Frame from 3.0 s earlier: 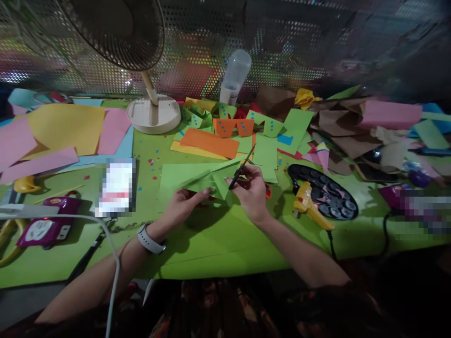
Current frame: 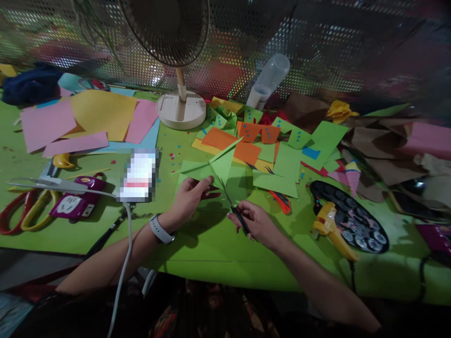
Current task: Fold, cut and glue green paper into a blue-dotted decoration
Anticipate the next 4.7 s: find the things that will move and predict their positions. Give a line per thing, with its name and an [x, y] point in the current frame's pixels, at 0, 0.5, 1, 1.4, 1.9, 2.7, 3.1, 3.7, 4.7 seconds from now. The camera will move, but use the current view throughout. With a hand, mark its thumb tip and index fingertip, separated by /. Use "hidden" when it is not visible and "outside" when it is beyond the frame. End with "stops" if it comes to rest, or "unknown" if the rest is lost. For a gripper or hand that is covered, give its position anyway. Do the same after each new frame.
folded green paper: [218, 166] [218, 166] [217, 166] [220, 170] [223, 172] [228, 176] stops
left hand: [214, 177]/[201, 188] [213, 176]/[202, 188] [212, 175]/[200, 186] [216, 179]/[209, 191] [218, 181]/[214, 193] [223, 186]/[216, 199] stops

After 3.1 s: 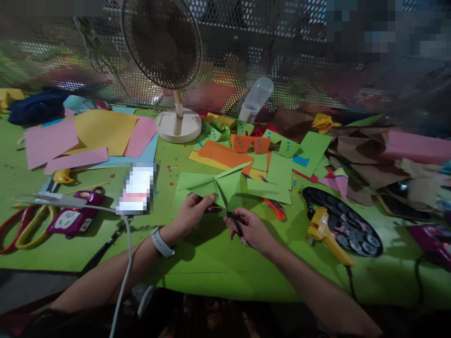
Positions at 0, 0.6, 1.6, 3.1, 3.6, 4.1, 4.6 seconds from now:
folded green paper: [223, 186] [224, 185] [223, 184] [223, 199] [226, 221] stops
black-handled scissors: [228, 212] [228, 212] [228, 210] [262, 189] [264, 195] stops
left hand: [218, 194]/[211, 207] [218, 195]/[212, 209] [218, 195]/[213, 207] [213, 207]/[211, 209] [224, 227]/[220, 238] [221, 223]/[221, 216] [219, 220]/[221, 219]
right hand: [222, 219]/[230, 224] [224, 219]/[231, 224] [222, 219]/[230, 223] [262, 197]/[270, 198] [242, 226]/[231, 223] [240, 228]/[237, 226] [236, 215]/[236, 215]

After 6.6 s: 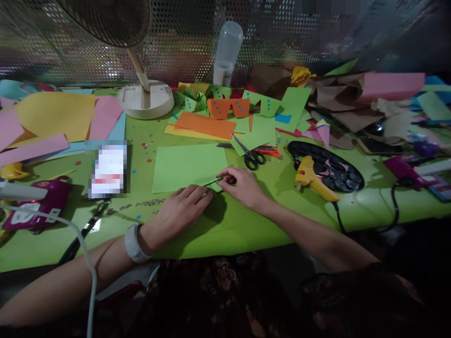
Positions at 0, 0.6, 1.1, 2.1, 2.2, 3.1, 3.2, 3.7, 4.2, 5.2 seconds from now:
left hand: [202, 203]/[212, 195] [201, 204]/[210, 197] [202, 204]/[211, 197] [218, 213]/[213, 197] [219, 213]/[212, 199] [219, 218]/[216, 200] [219, 218]/[216, 200] [219, 221]/[220, 195] [216, 217]/[227, 199] [204, 218]/[218, 204]
right hand: [218, 183]/[217, 180] [218, 182]/[217, 179] [218, 183]/[217, 181] [218, 183]/[216, 181] [218, 183]/[216, 181] [222, 187]/[218, 178] [223, 187]/[218, 177] [232, 189]/[215, 180] stops

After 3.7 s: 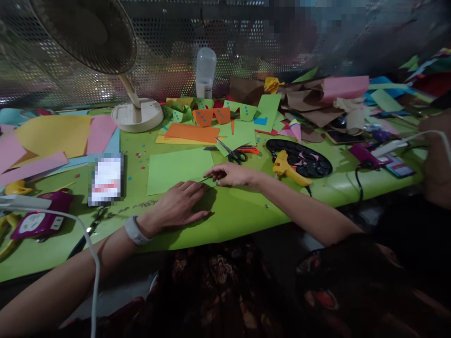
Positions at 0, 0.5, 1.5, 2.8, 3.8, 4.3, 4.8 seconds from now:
left hand: [209, 214]/[209, 192] [205, 210]/[214, 194] [195, 212]/[207, 199] [192, 199]/[200, 189] [197, 195]/[195, 195] [201, 195]/[197, 195] [201, 189]/[197, 190]
right hand: [219, 186]/[204, 179] [220, 185]/[204, 180] [216, 185]/[206, 179] [215, 202]/[207, 197] [212, 194]/[210, 191] [214, 189]/[212, 188] [214, 189]/[212, 187]

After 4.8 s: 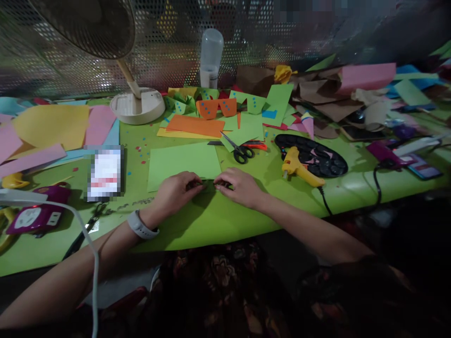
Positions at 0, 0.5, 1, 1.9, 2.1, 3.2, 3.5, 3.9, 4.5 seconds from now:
left hand: [204, 187]/[200, 187] [205, 192]/[204, 189] [196, 193]/[207, 186] [202, 214]/[211, 191] [203, 215]/[211, 188] [200, 207]/[206, 188] [200, 206]/[206, 188] stops

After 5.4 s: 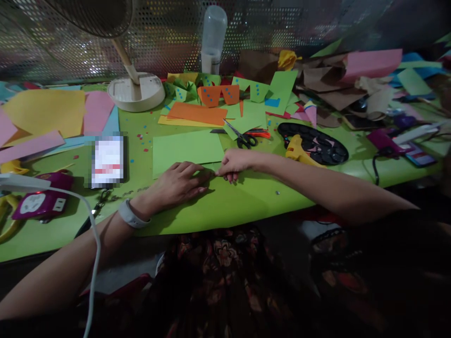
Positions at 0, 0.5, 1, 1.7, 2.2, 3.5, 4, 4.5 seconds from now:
folded green paper: [212, 172] [212, 172] [212, 173] [208, 173] [203, 159] [209, 153] [215, 145] [210, 156]
left hand: [205, 191]/[211, 176] [204, 192]/[209, 178] [213, 179]/[202, 185] [207, 181]/[191, 187] [193, 161]/[181, 170] [197, 159]/[197, 162] [200, 157]/[198, 160] [207, 151]/[208, 161]
right hand: [214, 177]/[224, 180] [215, 176]/[224, 179] [217, 176]/[223, 180] [215, 179]/[225, 180] [216, 167]/[225, 165] [226, 138]/[228, 136] [209, 159]/[210, 152] [206, 166]/[211, 166]

